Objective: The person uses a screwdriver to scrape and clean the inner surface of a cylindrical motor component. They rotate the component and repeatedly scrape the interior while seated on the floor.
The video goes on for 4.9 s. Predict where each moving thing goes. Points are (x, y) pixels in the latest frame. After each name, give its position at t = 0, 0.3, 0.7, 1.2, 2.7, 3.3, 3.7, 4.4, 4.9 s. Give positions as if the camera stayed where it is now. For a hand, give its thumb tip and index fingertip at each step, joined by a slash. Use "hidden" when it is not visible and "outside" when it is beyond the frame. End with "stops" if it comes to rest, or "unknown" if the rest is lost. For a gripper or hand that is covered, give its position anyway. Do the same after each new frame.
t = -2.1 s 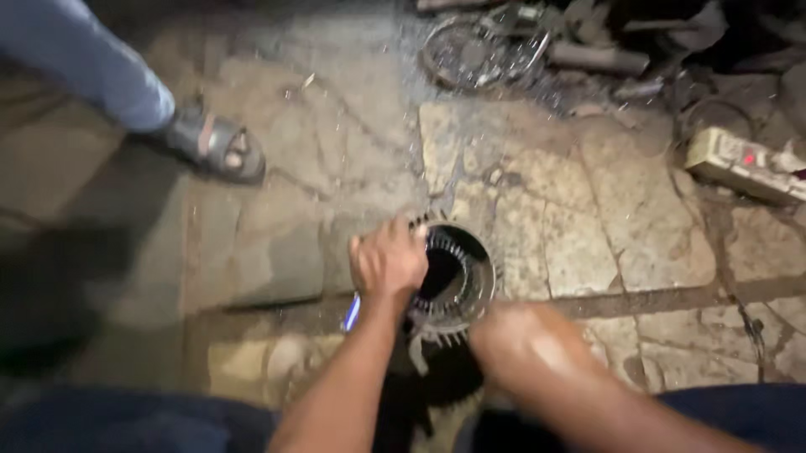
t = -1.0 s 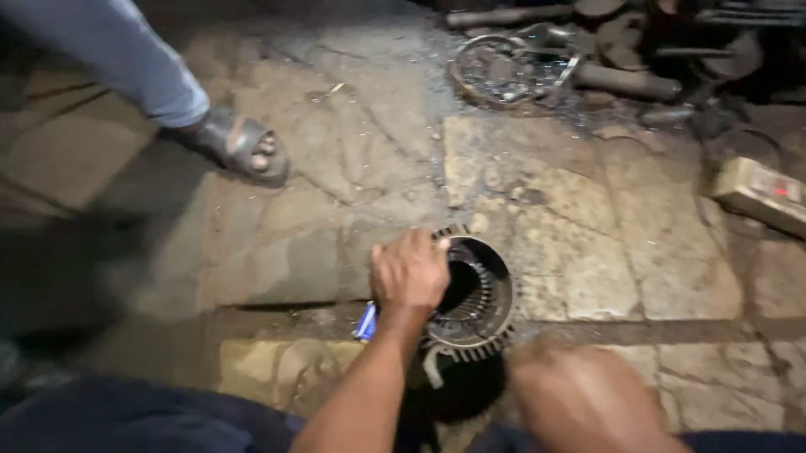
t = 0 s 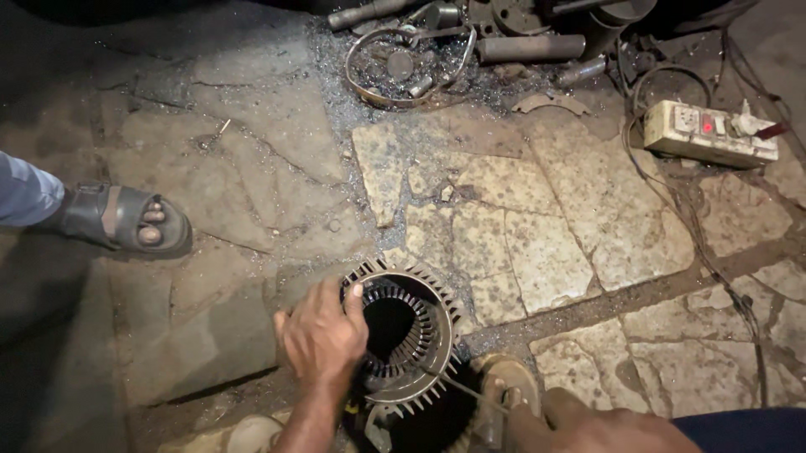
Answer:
finned cylindrical motor stator housing: (395, 332) (397, 333) (392, 333) (396, 330) (393, 329) (388, 339) (391, 340) (374, 307) (353, 268)
long green-handled screwdriver: (485, 398) (483, 399) hidden hidden (469, 403) hidden hidden (474, 316) (602, 237)
left hand: (354, 289)/(336, 280) (358, 286)/(339, 275) (359, 280)/(345, 280) (366, 282)/(349, 285) (357, 280)/(341, 272) (349, 296)/(336, 288) (352, 291)/(342, 291) (384, 389)/(380, 342) (383, 405)/(398, 357)
right hand: outside/(521, 422) outside/(513, 396) (469, 399)/(483, 403) (487, 412)/(495, 405) (531, 442)/(512, 414) (450, 417)/(454, 412) (471, 431)/(460, 411) (516, 349)/(520, 309) (694, 253)/(674, 219)

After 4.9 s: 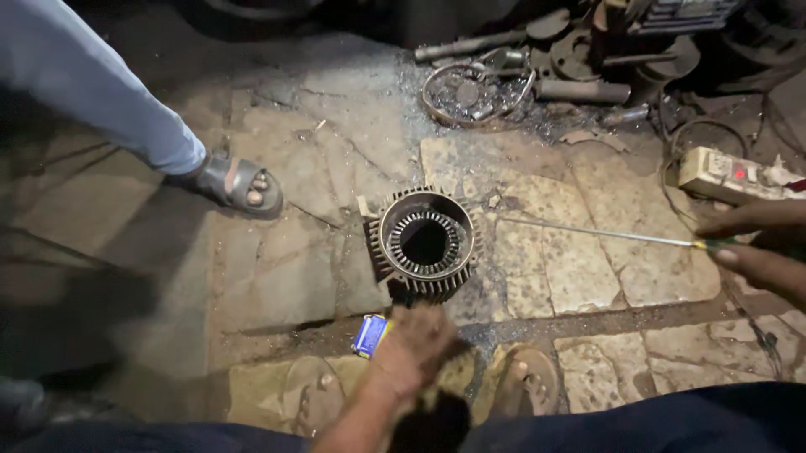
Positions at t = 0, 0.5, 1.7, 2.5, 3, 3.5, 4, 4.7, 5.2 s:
finned cylindrical motor stator housing: (423, 243) (423, 243) (454, 295) stops
long green-handled screwdriver: (636, 237) (636, 243) (547, 341) (504, 400) (497, 415) (465, 396) (489, 392) (468, 407) (485, 404)
left hand: (429, 366)/(446, 328) (491, 313)/(486, 308) (439, 262)/(428, 245) (442, 254)/(427, 237) (445, 254)/(430, 235) (430, 247)/(429, 231) (445, 252)/(429, 236) (446, 247)/(429, 237) (443, 256)/(428, 241)
right hand: (713, 251)/(699, 226) (718, 266)/(707, 235) (616, 365)/(565, 334) (525, 445)/(514, 405) (495, 417)/(478, 428) (453, 410)/(456, 435) (494, 444)/(507, 434) (456, 426)/(467, 424) (475, 419)/(481, 415)

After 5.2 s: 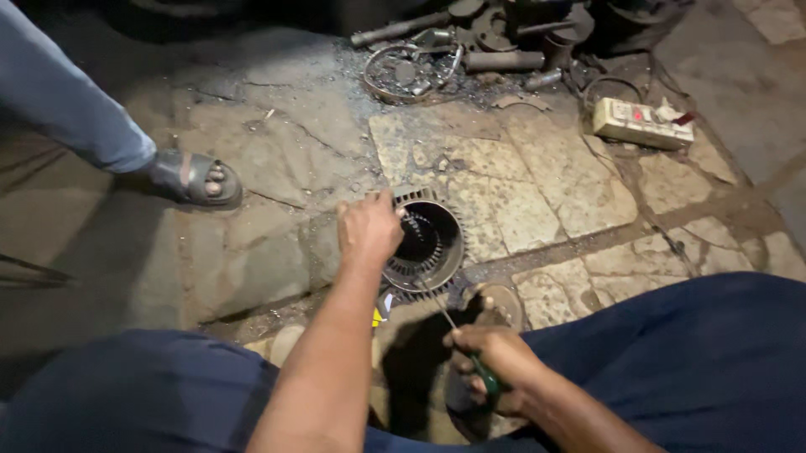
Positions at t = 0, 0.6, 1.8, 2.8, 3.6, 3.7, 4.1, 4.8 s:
finned cylindrical motor stator housing: (419, 244) (418, 242) (417, 237) (418, 244) (400, 239) (401, 237) (402, 240) (379, 220)
long green-handled screwdriver: (457, 333) (454, 339) (452, 334) (446, 334) (421, 302) (426, 310) (430, 271) (436, 201)
left hand: (402, 210)/(387, 201) (401, 211)/(384, 199) (401, 203)/(383, 194) (401, 212)/(385, 204) (370, 222)/(350, 213) (364, 227)/(353, 211) (360, 230)/(354, 203) (337, 215)/(331, 181)
right hand: (451, 347)/(456, 344) (457, 365)/(467, 362) (447, 359)/(453, 362) (440, 317)/(427, 327) (437, 338)/(431, 309) (431, 334)/(428, 308) (484, 317)/(464, 297) (466, 217)/(462, 216)

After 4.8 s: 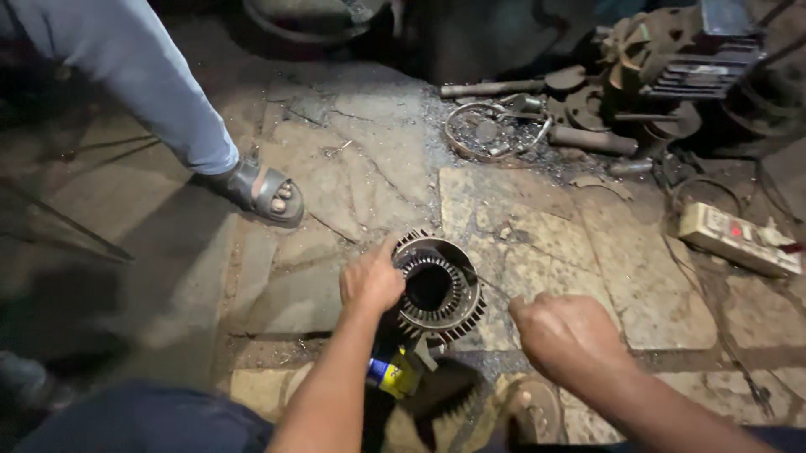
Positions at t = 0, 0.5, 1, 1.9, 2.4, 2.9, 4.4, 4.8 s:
finned cylindrical motor stator housing: (432, 287) (435, 296) (443, 330) stops
long green-handled screwdriver: (501, 293) (502, 297) (511, 302) (532, 335) (534, 344) (529, 331) (538, 340) (562, 333)
left hand: (391, 271)/(393, 235) (390, 274)/(393, 244) (421, 290)/(426, 255) (417, 289)/(374, 276) stops
right hand: (532, 322)/(527, 317) (543, 312)/(518, 299) (568, 300)/(537, 299) (582, 338)/(555, 335) (593, 350)/(572, 350) (553, 336)/(528, 330) (590, 351)/(587, 351) (588, 323)/(571, 325)

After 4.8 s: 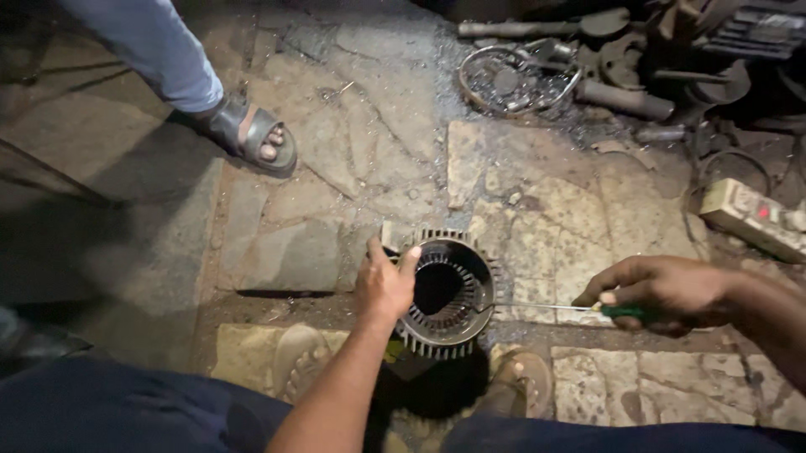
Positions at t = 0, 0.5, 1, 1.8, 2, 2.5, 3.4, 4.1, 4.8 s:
long green-handled screwdriver: (569, 308) (553, 310) (543, 311) (552, 320) (541, 322) (505, 338) (508, 349) (511, 332) (517, 338)
left hand: (417, 249)/(373, 236) (417, 246)/(373, 231) (414, 249)/(371, 238) (415, 246)/(374, 240) (418, 244)/(376, 238) (418, 247)/(373, 233) (422, 240)/(373, 225) (409, 299)/(385, 262) (399, 282)/(382, 238)
right hand: (600, 301)/(581, 301) (609, 327)/(596, 319) (577, 322)/(616, 326) (609, 335)/(593, 325) (601, 330)/(567, 320) (537, 382)/(538, 370) (518, 378)/(505, 348) (544, 365)/(548, 363) (545, 397)/(541, 350)

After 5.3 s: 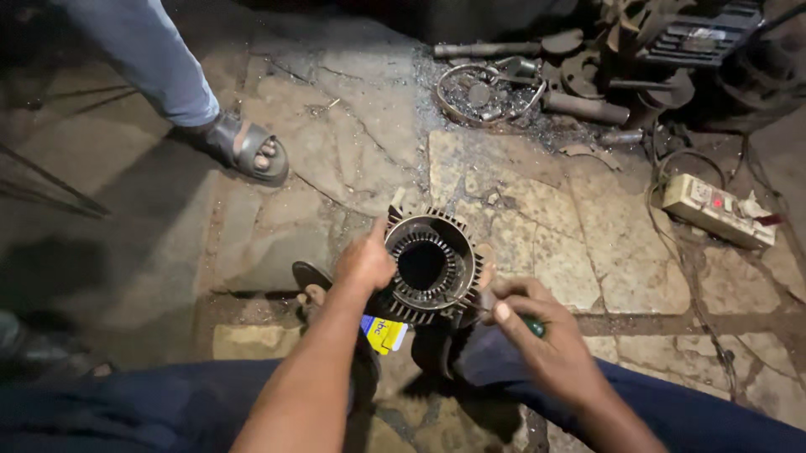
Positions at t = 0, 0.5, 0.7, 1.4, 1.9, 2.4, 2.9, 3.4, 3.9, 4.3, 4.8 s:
long green-handled screwdriver: (509, 317) (483, 324) (490, 340) (491, 343) (477, 314) (498, 232) (523, 261) (528, 295) (500, 336) (500, 288) (511, 244)
right hand: (494, 321)/(489, 321) (469, 335)/(478, 324) (518, 404)/(528, 396) (506, 408)/(511, 391) (480, 331)/(510, 337) (471, 227)/(477, 259) (493, 246)/(493, 277) (510, 281)/(505, 298) (498, 351)/(510, 355) (472, 285)/(472, 293) (504, 240)/(496, 268)

